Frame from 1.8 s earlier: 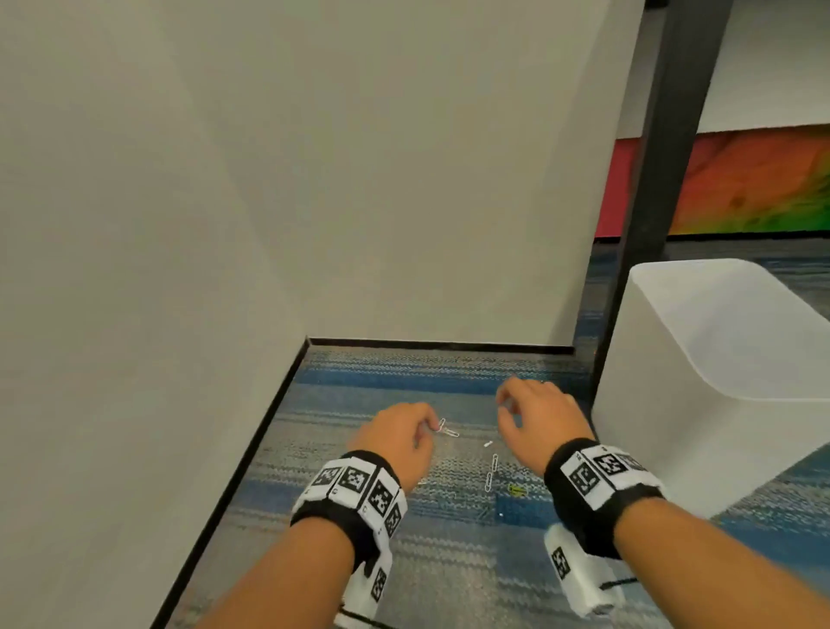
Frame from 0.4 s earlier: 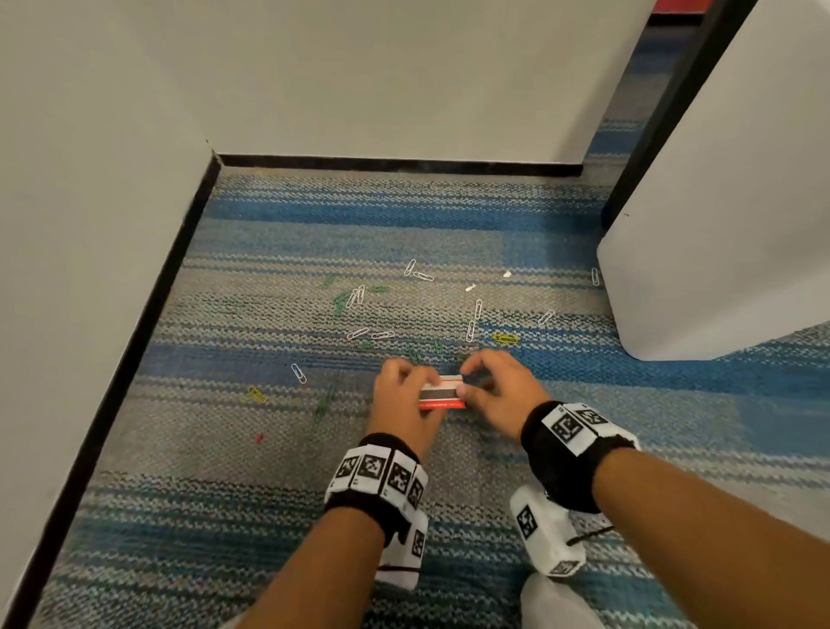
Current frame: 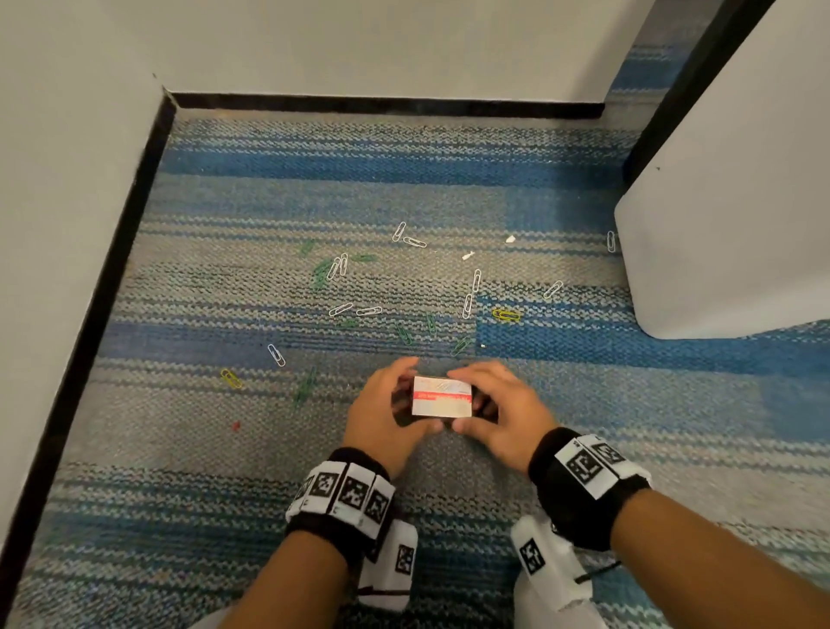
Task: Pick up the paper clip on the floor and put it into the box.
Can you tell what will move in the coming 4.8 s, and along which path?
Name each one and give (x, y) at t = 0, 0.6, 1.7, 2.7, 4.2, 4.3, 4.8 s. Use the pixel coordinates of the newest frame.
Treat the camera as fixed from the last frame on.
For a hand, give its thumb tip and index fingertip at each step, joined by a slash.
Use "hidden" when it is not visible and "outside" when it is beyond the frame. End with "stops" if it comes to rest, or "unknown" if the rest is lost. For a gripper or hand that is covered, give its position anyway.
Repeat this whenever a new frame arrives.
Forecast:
small red and white cardboard box: (442, 397) (441, 408) (466, 383) (459, 428) (439, 407) stops
green paper clip bunch: (305, 388) (305, 388) (305, 388) (305, 388) hidden hidden (327, 401)
left hand: (442, 430)/(425, 366) (451, 432)/(435, 390) (465, 417)/(447, 379) (484, 475)/(461, 408) (310, 373)/(305, 372) (298, 373)/(297, 370) (318, 380)/(328, 376)
right hand: (452, 427)/(442, 376) (452, 424)/(450, 384) (497, 393)/(471, 377) (460, 380)/(452, 375) (459, 352)/(458, 341) (459, 350)/(461, 348) (456, 345)/(462, 343)

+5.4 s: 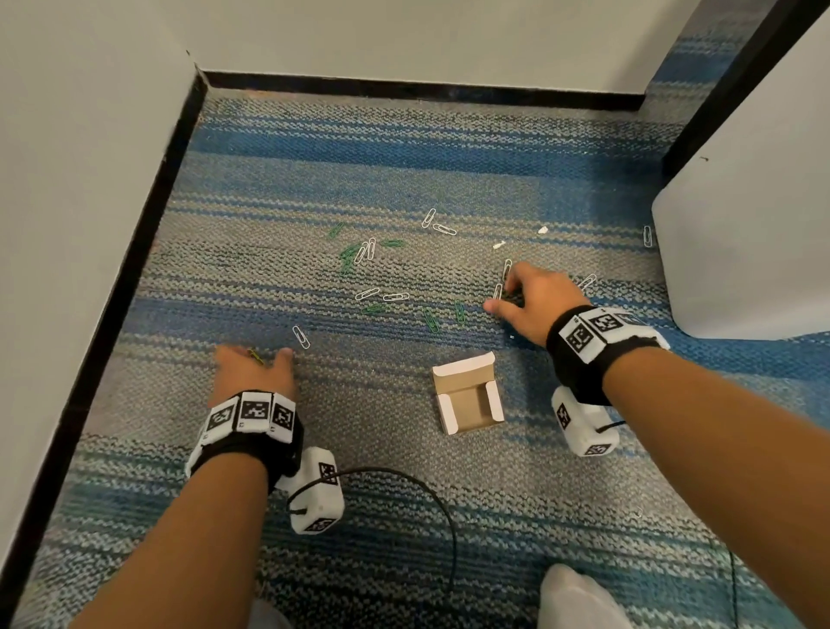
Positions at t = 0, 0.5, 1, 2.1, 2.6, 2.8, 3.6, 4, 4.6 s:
yellow paper clip: (255, 355) (255, 355) (255, 355) (321, 375) (344, 386) (354, 391) (402, 415) (429, 417) (468, 421)
white paper clip pair: (502, 280) (506, 269) (503, 266) hidden hidden hidden hidden hidden (508, 406)
white paper clip: (586, 281) (586, 281) (586, 281) (586, 281) (592, 287) (595, 289) (605, 298) hidden hidden
left hand: (285, 348)/(245, 353) (265, 357)/(259, 359) (308, 329)/(281, 341) (321, 357)/(311, 350) (321, 371)/(315, 377) (321, 349)/(316, 360) (400, 388)/(400, 385) (428, 427)/(440, 400) (455, 422)/(456, 387)
right hand: (487, 300)/(510, 294) (505, 296)/(514, 301) (498, 272)/(511, 264) (575, 281)/(591, 280) (614, 279)/(629, 279) (639, 290)/(652, 257) (611, 305)/(619, 297) (597, 319)/(602, 343) (490, 389)/(487, 395)

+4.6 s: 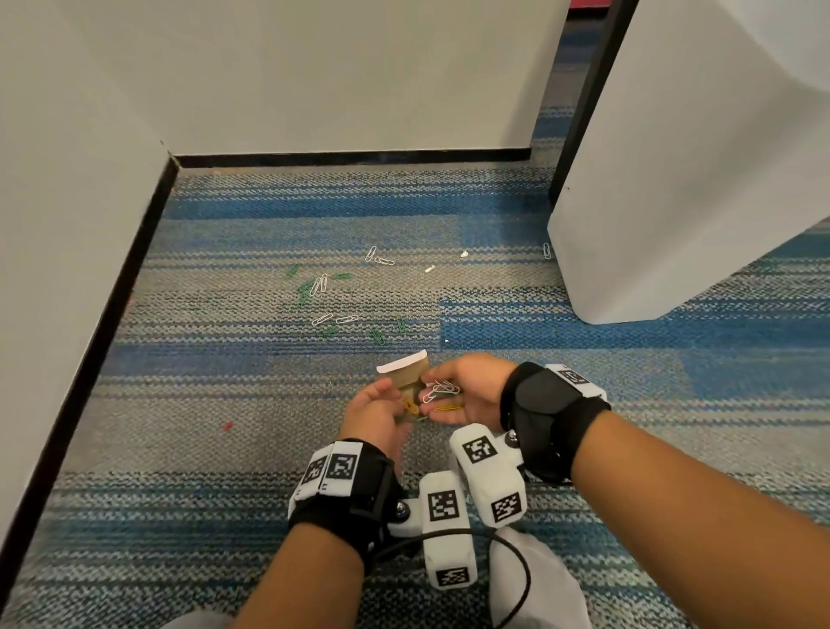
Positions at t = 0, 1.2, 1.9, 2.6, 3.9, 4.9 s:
yellow paper clip bunch: (445, 406) (433, 385) hidden hidden hidden hidden
left hand: (401, 412)/(397, 381) (405, 386)/(386, 347) (407, 378)/(408, 361) (397, 367)/(406, 364) (337, 331)/(339, 319) (326, 314)/(326, 319)
right hand: (425, 379)/(422, 383) (441, 386)/(419, 349) (438, 386)/(421, 354) (437, 363)/(431, 348) (485, 267)/(469, 276) (385, 265)/(387, 259)

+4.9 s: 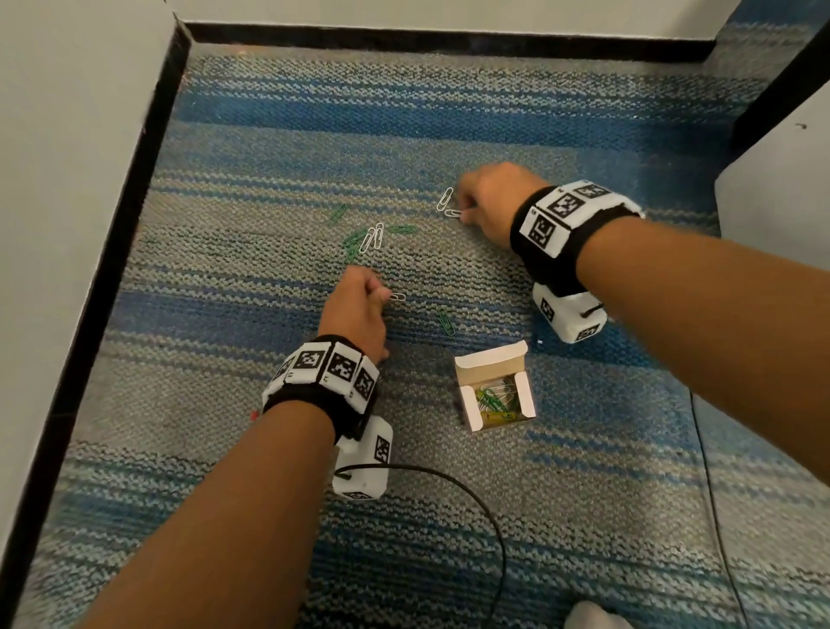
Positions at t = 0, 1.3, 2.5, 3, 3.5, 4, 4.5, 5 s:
white paper clip pair: (449, 205) hidden hidden hidden (563, 443) hidden hidden hidden
white paper clip: (396, 297) hidden hidden (408, 388) hidden hidden hidden hidden
left hand: (379, 282)/(379, 290) (411, 298)/(420, 294) (373, 303)/(368, 325) (433, 366)/(439, 386) (477, 418)/(490, 379) (493, 407)/(501, 350) (411, 358)/(416, 359) (376, 279)/(362, 264)
right hand: (462, 217)/(465, 207) (517, 213)/(508, 216) (450, 333)/(459, 318) (570, 329)/(567, 345) (551, 397)/(550, 396) (535, 395)/(504, 393) (566, 317)/(547, 319) (424, 203)/(416, 207)

